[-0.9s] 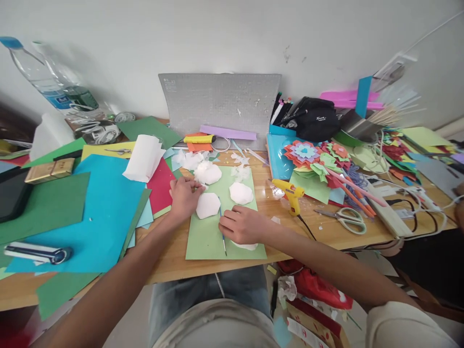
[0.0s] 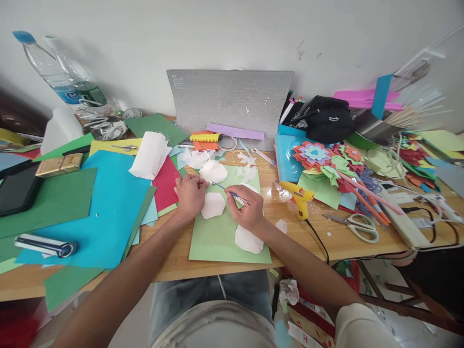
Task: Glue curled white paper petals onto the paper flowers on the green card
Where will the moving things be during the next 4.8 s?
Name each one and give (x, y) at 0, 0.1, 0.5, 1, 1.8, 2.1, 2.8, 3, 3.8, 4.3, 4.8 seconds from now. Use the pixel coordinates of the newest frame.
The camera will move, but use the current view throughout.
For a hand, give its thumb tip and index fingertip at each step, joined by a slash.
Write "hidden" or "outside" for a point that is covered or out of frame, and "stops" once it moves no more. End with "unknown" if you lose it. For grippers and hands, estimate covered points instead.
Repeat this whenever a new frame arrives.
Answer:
thin blue craft tool: (233, 195) (233, 195) (229, 194) (229, 193) (228, 195) (230, 196) (228, 195) (228, 195) (245, 204) (229, 226) (233, 227)
left hand: (206, 182)/(206, 186) (206, 182)/(205, 186) (207, 182)/(205, 184) (205, 184)/(205, 187) (208, 182)/(205, 187) (206, 182)/(204, 186) (206, 182)/(204, 186) (206, 182)/(204, 186) (201, 183)/(201, 185) (177, 171)/(179, 169) (183, 172)/(185, 168)
right hand: (230, 195)/(224, 194) (230, 195)/(224, 194) (228, 195)/(222, 193) (229, 195)/(223, 193) (227, 196)/(221, 194) (229, 198)/(223, 196) (227, 197)/(221, 195) (227, 197)/(221, 195) (249, 211)/(239, 204) (236, 233)/(225, 223) (259, 232)/(249, 222)

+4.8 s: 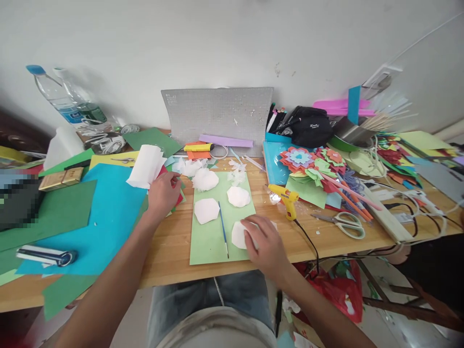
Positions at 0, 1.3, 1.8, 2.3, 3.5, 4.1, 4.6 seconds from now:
yellow hot glue gun: (286, 196) (286, 196) (286, 196) (286, 196) (286, 195) (231, 188) (223, 187)
small white paper petal: hidden (230, 170) (229, 193) (225, 197) (194, 186) (195, 190) (195, 190)
left hand: (178, 180)/(180, 176) (227, 170)/(228, 173) (230, 190)/(227, 191) (226, 198)/(224, 195) (195, 185)/(193, 187) (196, 189)/(194, 191) (197, 189)/(195, 192)
right hand: (248, 233)/(239, 223) (269, 232)/(263, 227) (229, 197)/(229, 194) (228, 195)/(227, 195) (281, 203)/(287, 205) (225, 195)/(229, 200) (218, 193)/(224, 204)

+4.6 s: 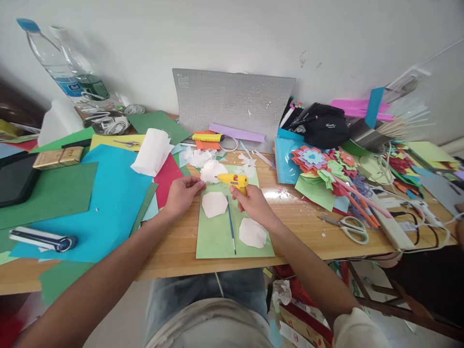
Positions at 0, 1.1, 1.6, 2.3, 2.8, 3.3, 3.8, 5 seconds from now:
yellow hot glue gun: (236, 181) (234, 182) (234, 185) (269, 192) (293, 196) (298, 198) stops
thin blue craft tool: (231, 223) (231, 223) (231, 223) (231, 223) (231, 223) (231, 223) (232, 224) (234, 184)

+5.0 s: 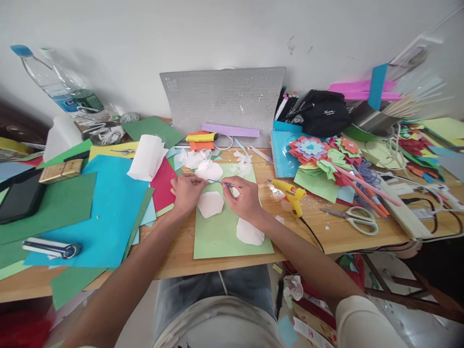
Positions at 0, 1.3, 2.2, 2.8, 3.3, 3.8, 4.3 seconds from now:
left hand: (206, 180)/(204, 183) (203, 188)/(200, 197) (203, 182)/(205, 185) (203, 182)/(203, 182) (201, 180)/(204, 176) (205, 179)/(208, 176) (206, 181)/(208, 180)

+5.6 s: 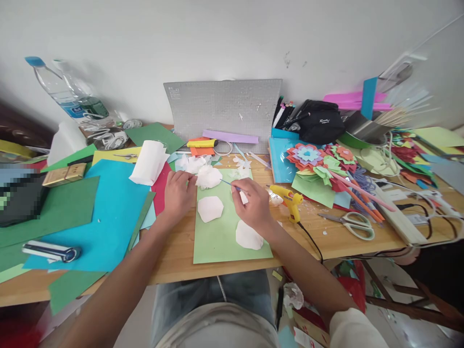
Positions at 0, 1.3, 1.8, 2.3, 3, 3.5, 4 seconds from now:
thin blue craft tool: (233, 186) (224, 220) stops
left hand: (194, 177)/(195, 183) (172, 187)/(173, 191) (177, 184)/(179, 180) (196, 163)/(198, 163) (178, 150)/(181, 150) (177, 158)/(180, 155) (173, 159)/(178, 154)
right hand: (236, 190)/(230, 190) (316, 226)/(315, 224) (308, 222)/(305, 222) stops

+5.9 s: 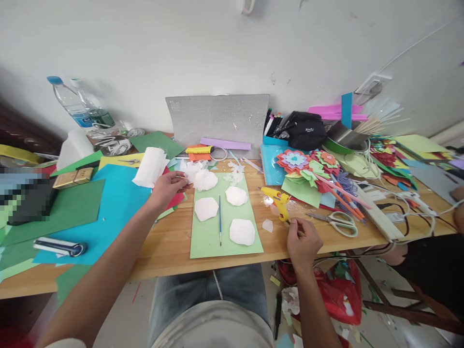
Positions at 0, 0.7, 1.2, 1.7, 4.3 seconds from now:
left hand: (190, 180)/(186, 177) (177, 183)/(177, 184) (175, 182)/(175, 182) (171, 182)/(173, 180) (183, 185)/(188, 183)

